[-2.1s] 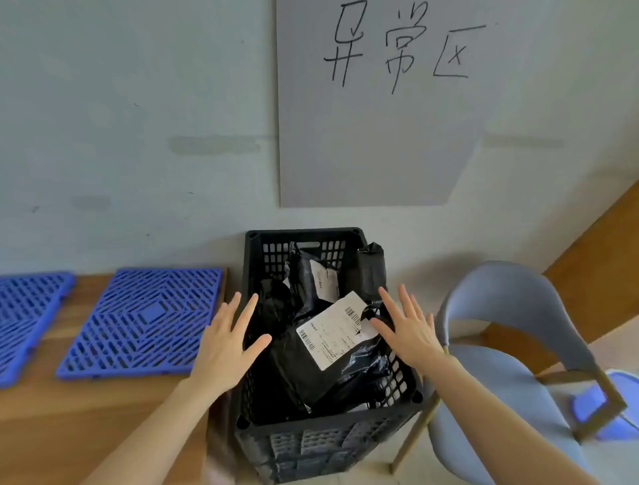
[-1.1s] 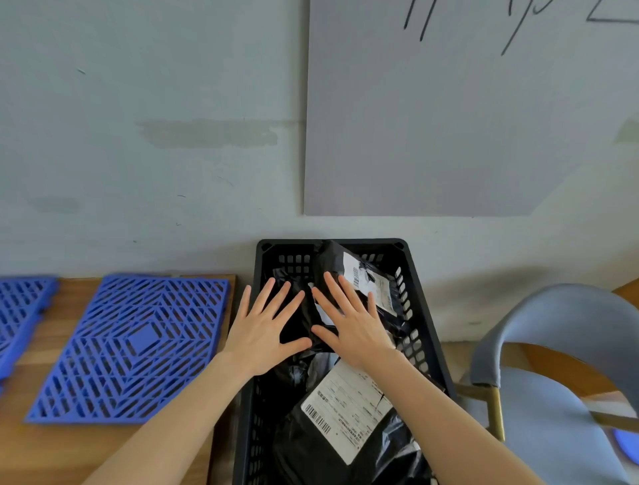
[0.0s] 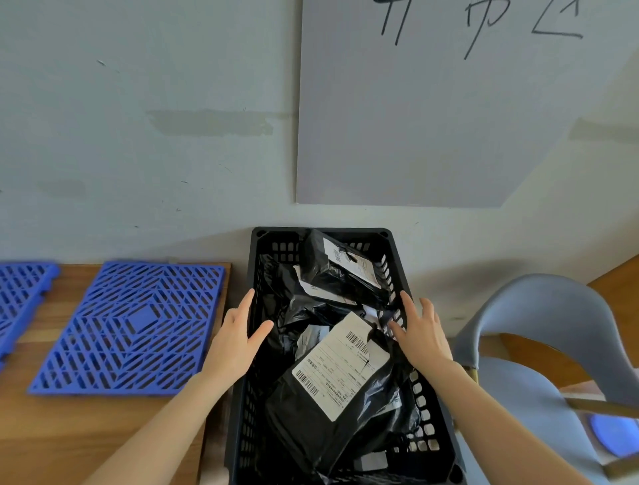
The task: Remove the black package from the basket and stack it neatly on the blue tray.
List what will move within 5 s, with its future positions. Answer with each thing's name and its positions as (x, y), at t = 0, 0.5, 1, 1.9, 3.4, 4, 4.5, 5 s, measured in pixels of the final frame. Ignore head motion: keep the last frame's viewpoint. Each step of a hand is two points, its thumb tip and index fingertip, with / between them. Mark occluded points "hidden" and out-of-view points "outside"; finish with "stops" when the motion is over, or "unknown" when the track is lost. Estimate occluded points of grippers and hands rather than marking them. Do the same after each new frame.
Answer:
black plastic crate: (334, 365) (336, 359) (320, 351) (221, 426) outside outside outside outside
left hand: (271, 320)/(250, 286) (292, 313)/(261, 280) (304, 320)/(242, 287) outside unknown
right hand: (391, 320)/(405, 291) (380, 306)/(403, 278) (404, 306)/(420, 275) (281, 371)/(295, 286) outside outside outside outside

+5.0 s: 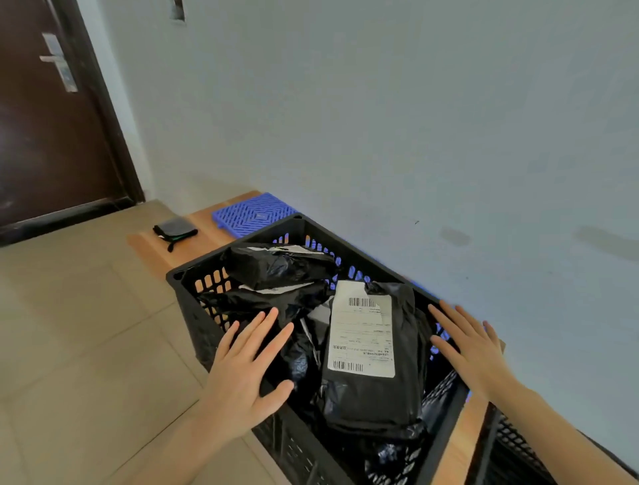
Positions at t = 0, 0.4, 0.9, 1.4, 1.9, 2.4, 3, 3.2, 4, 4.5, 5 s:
small black package with holed label: (280, 264) (280, 264) (280, 264) (287, 267) (286, 265) (277, 232) (220, 192) (223, 190) (247, 203) (261, 210) (255, 201)
left hand: (290, 376)/(291, 325) (290, 372)/(289, 322) (238, 278)/(242, 243) (252, 278)/(271, 241) (244, 273)/(268, 243) (214, 246)/(239, 197) (170, 202)/(187, 168) (182, 196)/(194, 167) (221, 196)/(231, 179) (234, 204)/(244, 190) (228, 187)/(236, 185)
right hand: (436, 338)/(434, 306) (434, 331)/(436, 301) (289, 265)/(309, 239) (243, 274)/(283, 240) (243, 270)/(269, 242) (210, 243)/(234, 210) (167, 177)/(177, 163) (189, 182)/(191, 162) (232, 199)/(238, 184) (241, 201)/(255, 193) (236, 193)/(250, 190)

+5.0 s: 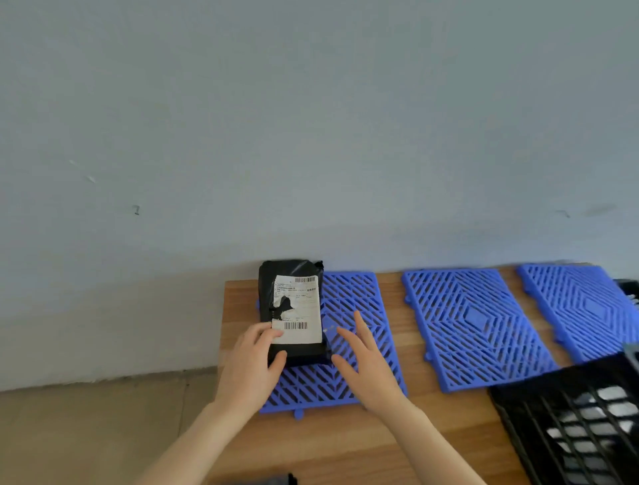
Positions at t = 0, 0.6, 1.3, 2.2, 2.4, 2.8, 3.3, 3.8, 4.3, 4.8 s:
black package with creased label: outside outside outside outside outside (536, 334) (307, 301) (290, 301) (288, 292) (268, 285)
left hand: (284, 351)/(282, 328) (619, 483)/outside outside outside outside (626, 476)/(634, 402) (314, 364)/(296, 310) (284, 347)/(274, 302) (289, 335)/(279, 295) (598, 410)/(616, 381)
right hand: (331, 354)/(336, 322) outside outside outside outside outside (323, 349)/(336, 303) (299, 334)/(310, 299) (320, 325)/(326, 293) outside

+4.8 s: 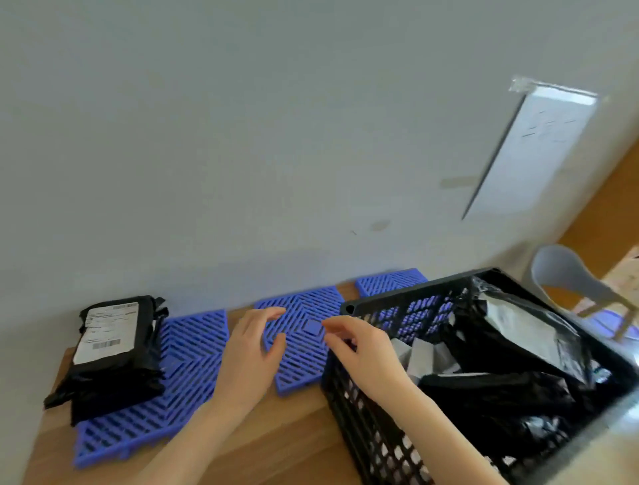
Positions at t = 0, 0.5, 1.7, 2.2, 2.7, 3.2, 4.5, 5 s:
large black package with torn-corner label: (524, 332) (524, 332) (505, 307) (434, 291) (215, 353) (85, 333) (109, 323) (106, 330)
left hand: (280, 338)/(283, 315) (476, 350)/(480, 318) (558, 346)/(535, 298) (455, 337)/(468, 294) (246, 433)/(191, 378) (86, 404)/(47, 349) (85, 352)/(74, 322) (149, 311)/(149, 290)
right hand: (327, 335)/(320, 323) (509, 348)/(500, 331) (547, 312)/(543, 278) (481, 317)/(488, 262) (252, 400)/(249, 331) (111, 378)/(111, 317) (100, 366)/(101, 355) (204, 304)/(197, 290)

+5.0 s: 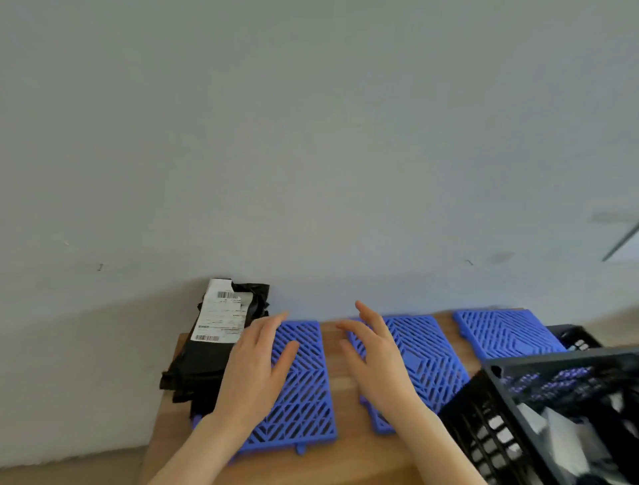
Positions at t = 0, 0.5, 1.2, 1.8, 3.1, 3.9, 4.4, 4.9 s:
glossy black package with white label: outside outside outside outside (388, 396) (248, 317) (228, 320) (225, 317)
left hand: (295, 342)/(288, 313) (627, 470)/(603, 406) outside outside (399, 449)/(372, 406) (241, 349)/(228, 304) (216, 340)/(213, 310) (214, 330)/(210, 306)
right hand: (341, 339)/(334, 322) outside outside outside (423, 435)/(421, 373) (262, 345)/(263, 304) (226, 339)/(234, 309) (230, 330)/(239, 302)

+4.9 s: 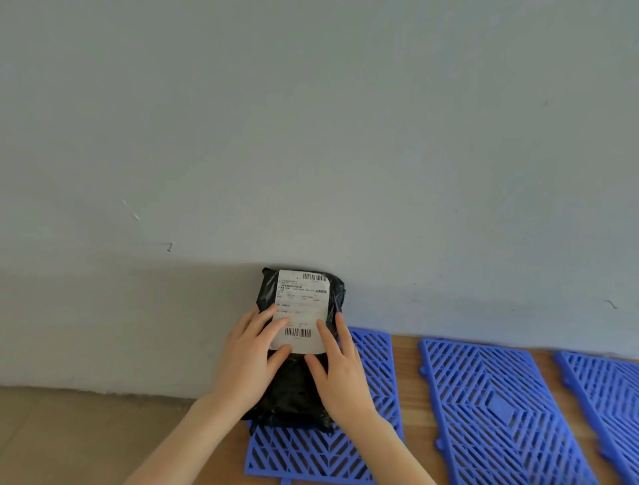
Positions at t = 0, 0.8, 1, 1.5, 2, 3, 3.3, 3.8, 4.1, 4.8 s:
glossy black package with white label: (300, 330) (387, 406) (387, 406) (387, 406) (387, 406) (387, 406) (387, 406) hidden hidden hidden
black package with slit label: hidden outside outside outside outside hidden hidden outside outside (304, 312)
left hand: (288, 347)/(286, 315) outside outside outside outside outside unknown
right hand: (307, 353)/(319, 317) outside outside outside outside outside unknown

